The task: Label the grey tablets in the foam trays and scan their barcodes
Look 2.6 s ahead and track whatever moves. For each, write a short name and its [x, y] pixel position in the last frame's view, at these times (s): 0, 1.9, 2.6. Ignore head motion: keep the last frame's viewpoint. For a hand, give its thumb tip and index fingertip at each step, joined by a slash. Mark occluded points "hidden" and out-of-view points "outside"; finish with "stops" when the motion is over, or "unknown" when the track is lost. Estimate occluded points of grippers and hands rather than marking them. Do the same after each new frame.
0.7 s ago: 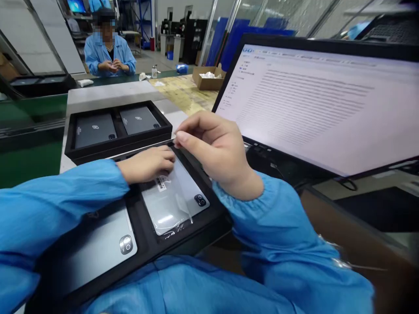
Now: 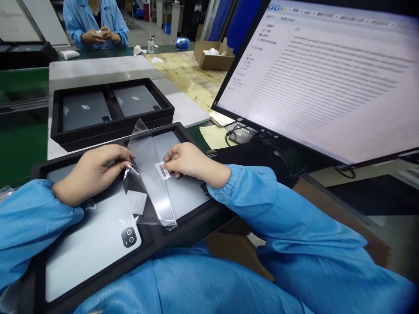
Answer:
white barcode label: [163, 171] [162, 178] [210, 142]
right hand: [163, 168]/[165, 165] [161, 178]/[161, 169] [208, 141]/[213, 131]

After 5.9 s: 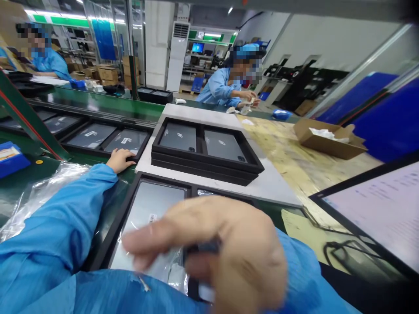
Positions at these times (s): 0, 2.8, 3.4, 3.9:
black foam tray with two tablets: [108, 139] [191, 250] [196, 243] [186, 255]
black foam tray with two tablets: [41, 120] [41, 120] [41, 120] [68, 130]
left hand: [135, 163]/[135, 158] [104, 235]/[116, 207] [99, 232]/[109, 200] [119, 149]/[104, 144]

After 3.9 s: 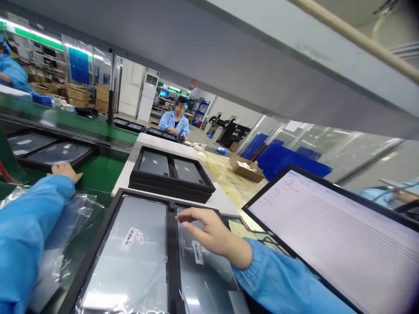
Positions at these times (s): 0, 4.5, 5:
black foam tray with two tablets: [46, 149] [179, 250] [177, 259]
left hand: [100, 171]/[81, 165] [84, 256]/[91, 245] [96, 199]/[97, 201]

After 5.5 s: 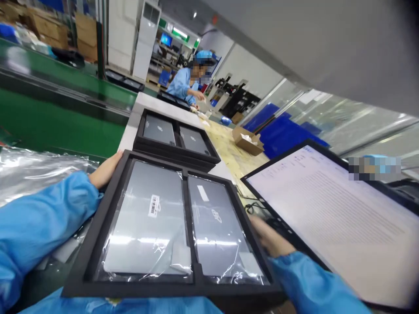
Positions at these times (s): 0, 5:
black foam tray with two tablets: [187, 225] [199, 231]
left hand: [126, 148]/[132, 160] [212, 185]/[209, 186]

